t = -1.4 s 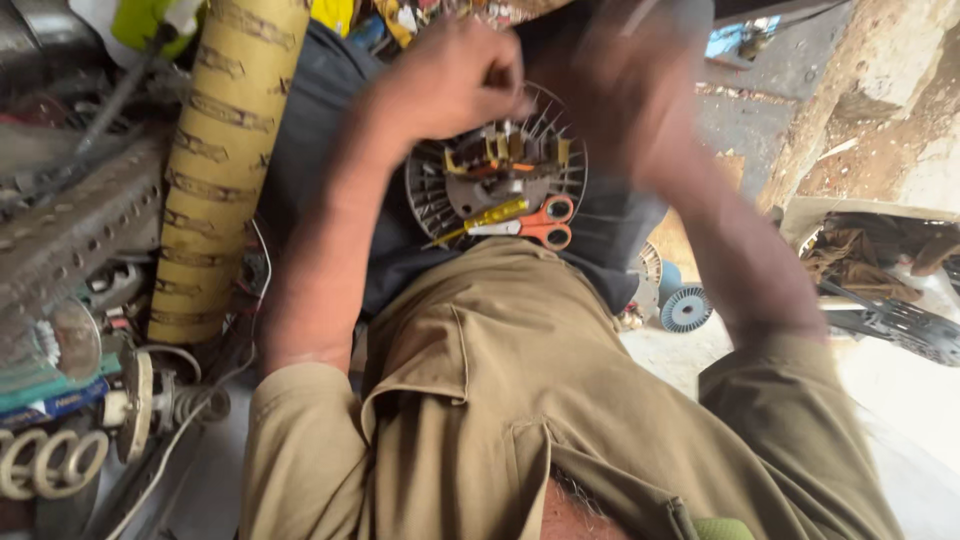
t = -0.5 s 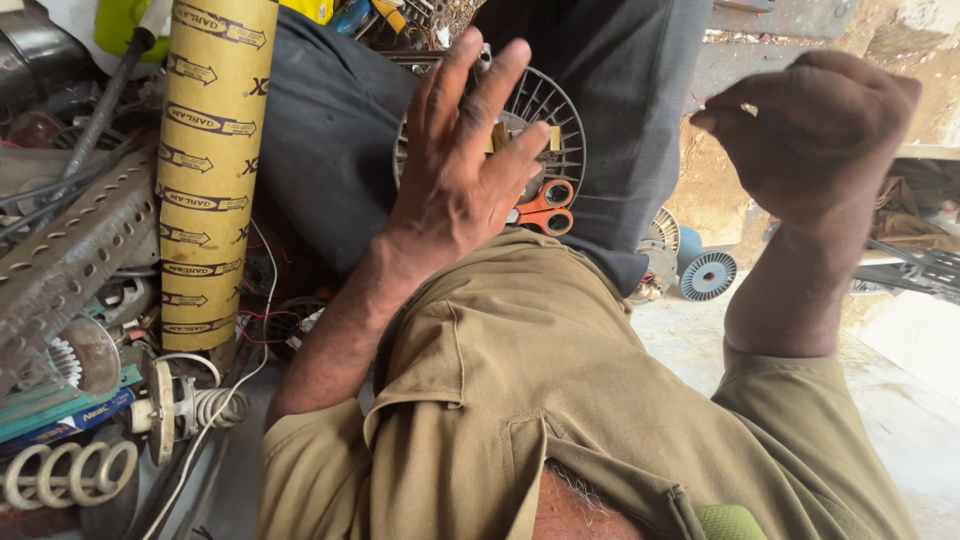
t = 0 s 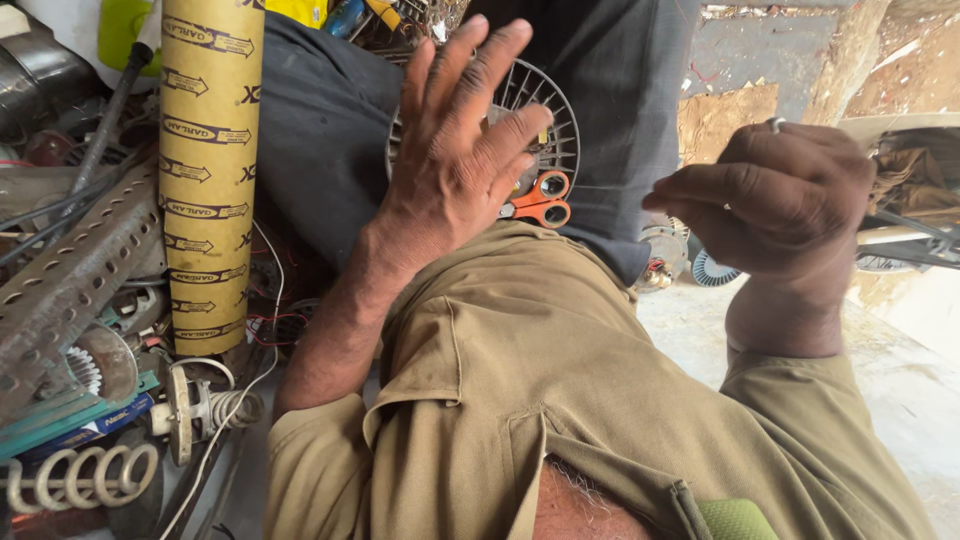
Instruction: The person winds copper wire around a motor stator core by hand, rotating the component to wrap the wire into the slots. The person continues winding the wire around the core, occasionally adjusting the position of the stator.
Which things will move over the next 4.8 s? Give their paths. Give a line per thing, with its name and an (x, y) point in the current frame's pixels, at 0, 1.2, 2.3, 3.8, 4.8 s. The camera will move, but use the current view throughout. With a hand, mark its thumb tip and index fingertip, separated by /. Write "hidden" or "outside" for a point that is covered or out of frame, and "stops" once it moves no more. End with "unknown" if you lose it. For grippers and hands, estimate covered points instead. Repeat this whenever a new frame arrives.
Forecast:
left hand: (531, 152)/(531, 127) (517, 143)/(523, 137) (514, 159)/(511, 158) (488, 138)/(488, 99) (526, 105)/(526, 93)
right hand: (646, 219)/(665, 200) (597, 143)/(571, 127) (593, 166)/(586, 148) unknown

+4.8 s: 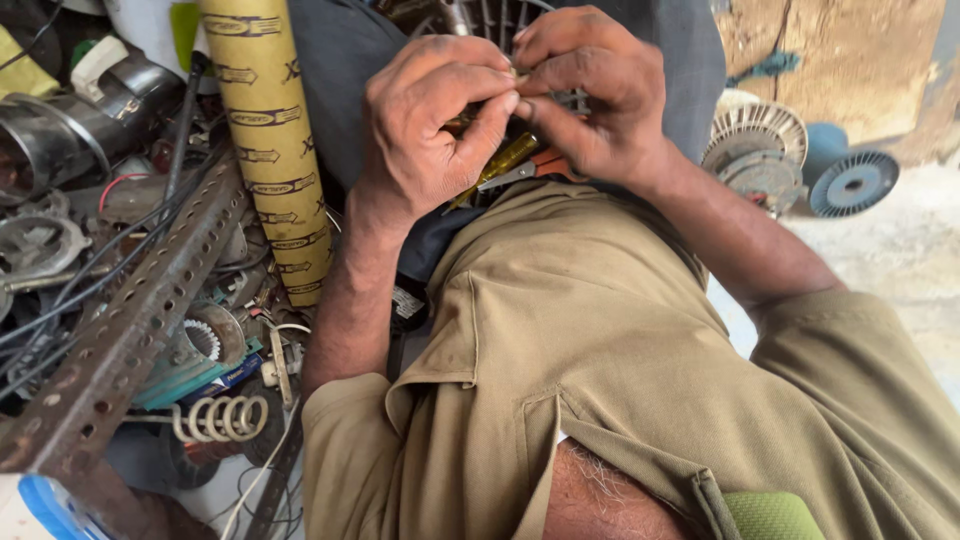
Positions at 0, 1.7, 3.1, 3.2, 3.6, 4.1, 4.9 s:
motor stator core with shaft: (487, 108) (500, 117) (464, 162) (470, 139) (467, 142) (458, 144) (477, 133)
left hand: (509, 92)/(503, 81) (519, 42)/(498, 36) (472, 121)/(468, 115) (477, 155)/(474, 143) (473, 68)/(474, 52) (491, 80)/(477, 60) (492, 157)/(490, 144)
right hand: (514, 109)/(527, 88) (523, 38)/(527, 15) (572, 182)/(555, 181) (570, 108)/(560, 107) (566, 152)/(575, 135) (568, 63)/(561, 52) (566, 103)/(555, 96)

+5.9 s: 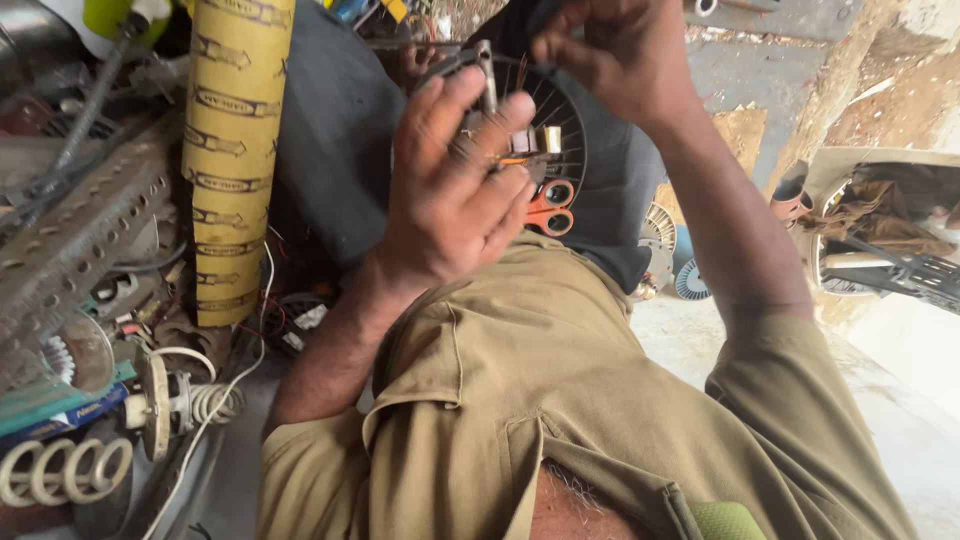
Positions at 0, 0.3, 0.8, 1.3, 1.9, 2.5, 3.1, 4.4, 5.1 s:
motor stator core with shaft: (513, 143) (491, 149) (486, 149) (505, 152) (506, 143) (504, 145) (497, 138) (483, 153) (497, 142)
left hand: (518, 171)/(496, 176) (514, 102)/(513, 92) (520, 88)/(493, 81) (530, 91)/(505, 84) (524, 76)/(496, 76) (521, 85)/(500, 82) (534, 74)/(508, 68) (504, 95)/(502, 88) (510, 145)/(507, 134)
right hand: (560, 50)/(568, 47) (533, 178)/(536, 170) (540, 86)/(535, 78) (553, 65)/(556, 53) (552, 62)/(541, 59) (553, 70)/(557, 72) (558, 68)/(555, 60) (536, 182)/(539, 178) (549, 189)/(555, 186)

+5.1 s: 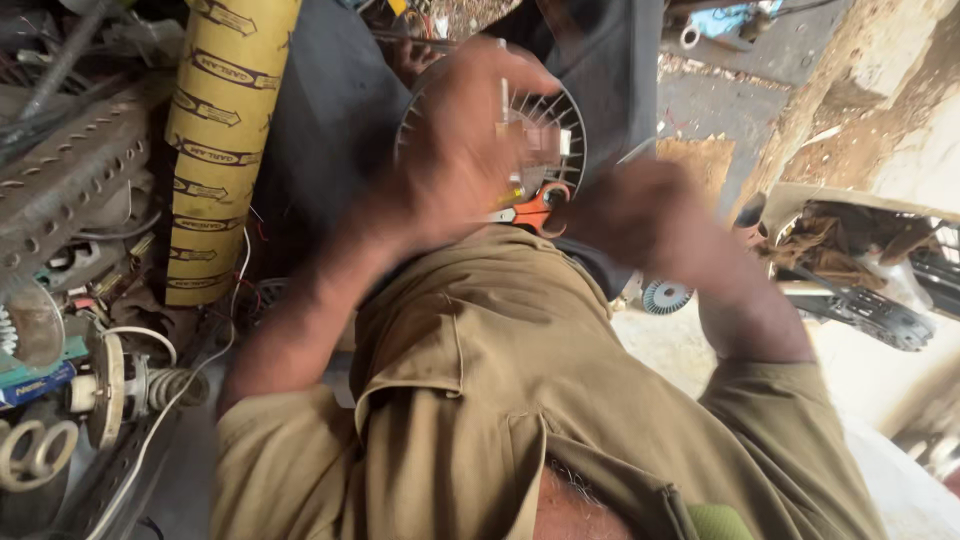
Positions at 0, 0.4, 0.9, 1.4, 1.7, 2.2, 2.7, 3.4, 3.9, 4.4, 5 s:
motor stator core with shaft: (513, 143) (478, 146) (506, 149) (525, 157) (503, 156) (507, 153) (510, 150) (520, 142) (542, 133) (510, 148) (527, 152)
thin copper wire: hidden hidden hidden hidden hidden hidden (541, 88) hidden hidden hidden (547, 140)
left hand: (527, 146)/(524, 135) (525, 115)/(517, 101) (575, 80)/(540, 67) (525, 104)/(525, 84) (532, 113)/(532, 102) unknown
right hand: (555, 194)/(562, 191) (543, 142)/(547, 138) (556, 126)/(544, 115) (577, 72)/(577, 64) (556, 187)/(559, 177) (551, 107)/(568, 96) (579, 77)/(595, 55) (530, 172)/(536, 136) (533, 167)/(526, 130) (531, 166)/(548, 146) (555, 158)/(521, 126)

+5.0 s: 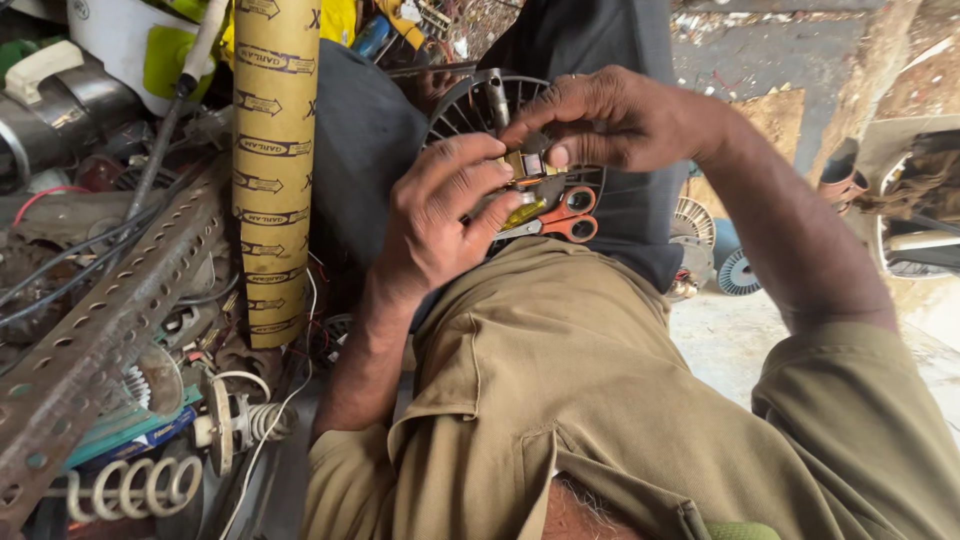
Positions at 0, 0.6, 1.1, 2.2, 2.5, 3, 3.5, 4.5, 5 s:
motor stator core with shaft: (519, 165) (516, 160) (520, 164) (499, 171) (513, 166) (490, 171) (491, 190) (481, 179) (500, 180)
thin copper wire: (540, 147) (535, 145) (542, 147) (548, 62) (550, 34) hidden hidden hidden hidden
left hand: (514, 188)/(505, 169) (504, 176)/(504, 164) (510, 180)/(510, 161) (520, 123)/(516, 107) (508, 183)/(498, 181) (523, 192)/(506, 191) (490, 161)/(493, 149) (520, 118)/(500, 109) (527, 114)/(505, 110)
right hand: (551, 165)/(512, 138) (543, 159)/(509, 143) (555, 159)/(538, 152) (558, 181)/(577, 169) (551, 108)/(555, 98) (569, 158)/(568, 151) (570, 210)/(557, 201) (550, 146)/(558, 134) (572, 93)/(559, 82)

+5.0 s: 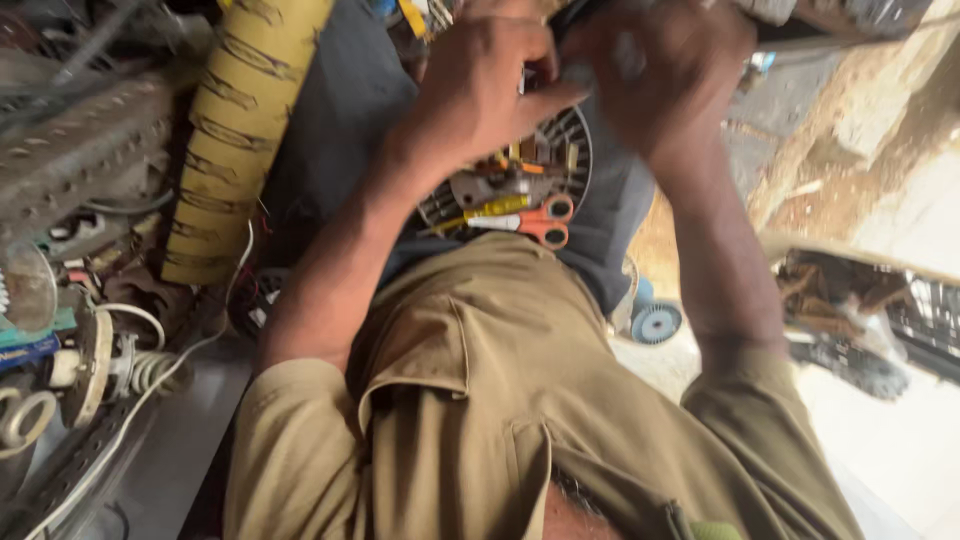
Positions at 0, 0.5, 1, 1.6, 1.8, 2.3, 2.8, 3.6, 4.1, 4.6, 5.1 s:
motor stator core with shaft: (518, 153) (542, 157) (542, 145) (532, 155) (502, 152) (541, 148) (530, 151) (539, 151) (535, 141) (530, 143) (524, 150)
thin copper wire: hidden hidden (597, 17) hidden hidden hidden hidden (549, 78) hidden hidden hidden
left hand: (564, 97)/(544, 87) (565, 130)/(547, 116) (541, 155)/(528, 151) (536, 149)/(528, 150) (558, 104)/(539, 89) (572, 83)/(560, 78) (563, 125)/(548, 121) (531, 162)/(519, 154) (542, 171)/(537, 160) (544, 121)/(539, 112) (550, 119)/(553, 110)
right hand: (593, 99)/(588, 83) (587, 89)/(592, 69) (592, 94)/(592, 76) (574, 105)/(577, 85) (559, 139)/(576, 124) (580, 88)/(596, 71) (591, 88)/(592, 72) (564, 105)/(568, 100) (597, 157)/(603, 148) (570, 184)/(575, 185) (551, 192)/(565, 176)

